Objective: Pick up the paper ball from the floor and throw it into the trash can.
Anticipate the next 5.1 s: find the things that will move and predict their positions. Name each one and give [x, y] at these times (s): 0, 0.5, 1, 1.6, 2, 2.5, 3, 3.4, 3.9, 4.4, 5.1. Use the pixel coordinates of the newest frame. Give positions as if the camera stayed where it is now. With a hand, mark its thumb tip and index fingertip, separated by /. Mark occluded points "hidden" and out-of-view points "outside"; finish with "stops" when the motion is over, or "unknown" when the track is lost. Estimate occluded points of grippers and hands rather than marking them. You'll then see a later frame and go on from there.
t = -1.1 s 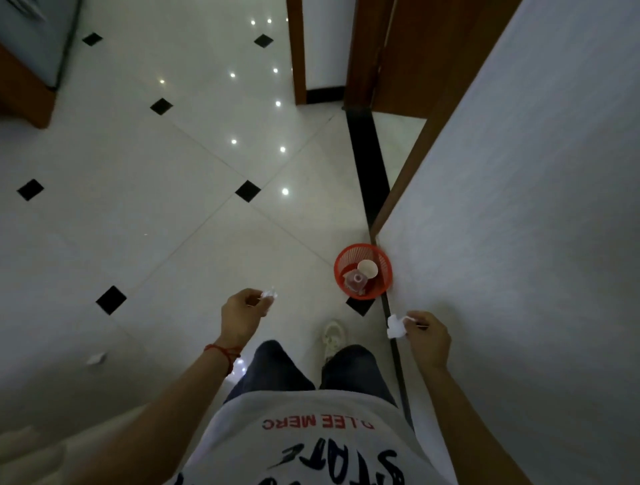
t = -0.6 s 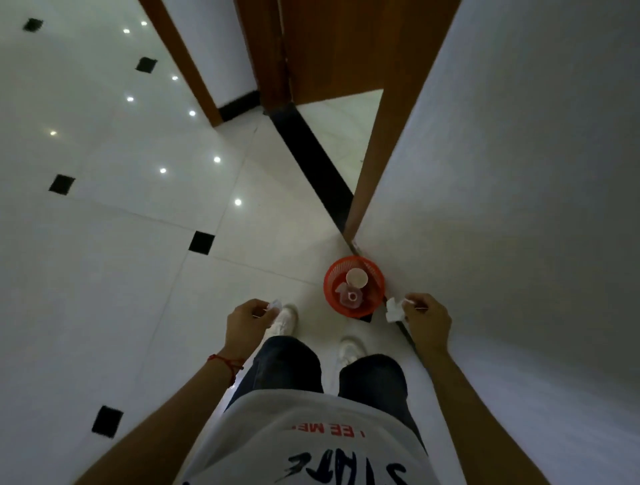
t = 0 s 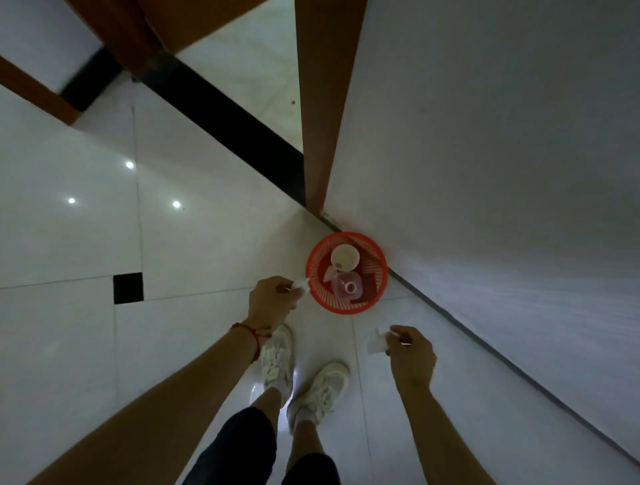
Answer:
small white paper wad: [300, 286] [328, 274] hidden hidden hidden hidden hidden hidden hidden hidden hidden
crumpled white paper ball: [379, 342] [360, 274] hidden hidden hidden hidden hidden hidden hidden hidden hidden
twisted white paper wad: hidden hidden hidden [426, 447] [426, 447] [426, 447] [426, 447] [421, 442] outside outside outside
left hand: [307, 287]/[300, 294] [331, 272]/[323, 269] [321, 318]/[316, 306] [364, 424]/[363, 406] outside outside [447, 434]/[441, 430] [414, 417]/[410, 412] [454, 477]/[448, 471] outside outside
right hand: [391, 332]/[389, 325] [367, 284]/[368, 285] [389, 344]/[393, 339] outside outside outside [435, 470]/[444, 470] [416, 450]/[424, 442] outside outside outside

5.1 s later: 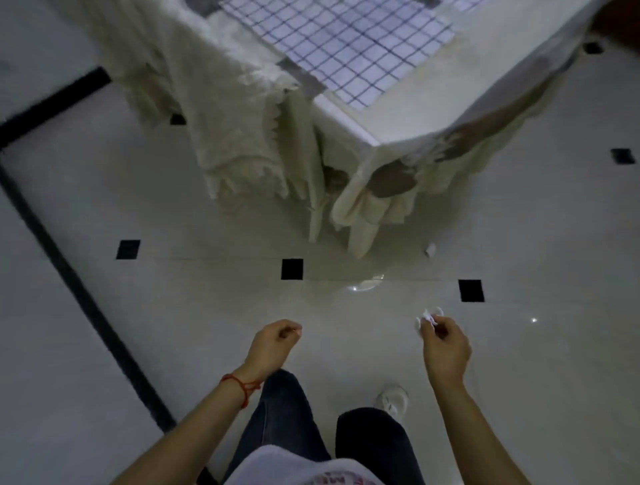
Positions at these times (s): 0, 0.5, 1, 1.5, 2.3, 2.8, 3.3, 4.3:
twisted white paper wad: [428, 320] [612, 380] outside [556, 249] [485, 251] [515, 228] [569, 191] [385, 417]
larger crumpled white paper ball: [431, 250] [431, 250] [431, 250] [431, 250] [435, 252] [471, 227] [520, 221] outside
left hand: [298, 334]/[305, 330] [497, 329]/[507, 330] [519, 229]/[514, 234] [480, 220]/[481, 223] [432, 249]/[431, 249] [466, 225]/[467, 223] [512, 219]/[508, 216] outside
right hand: [426, 317]/[423, 319] [610, 372]/[599, 374] [636, 276]/[630, 276] [554, 248]/[551, 249] [484, 250]/[483, 251] [513, 229]/[513, 228] [568, 188]/[564, 192] [386, 424]/[404, 431]

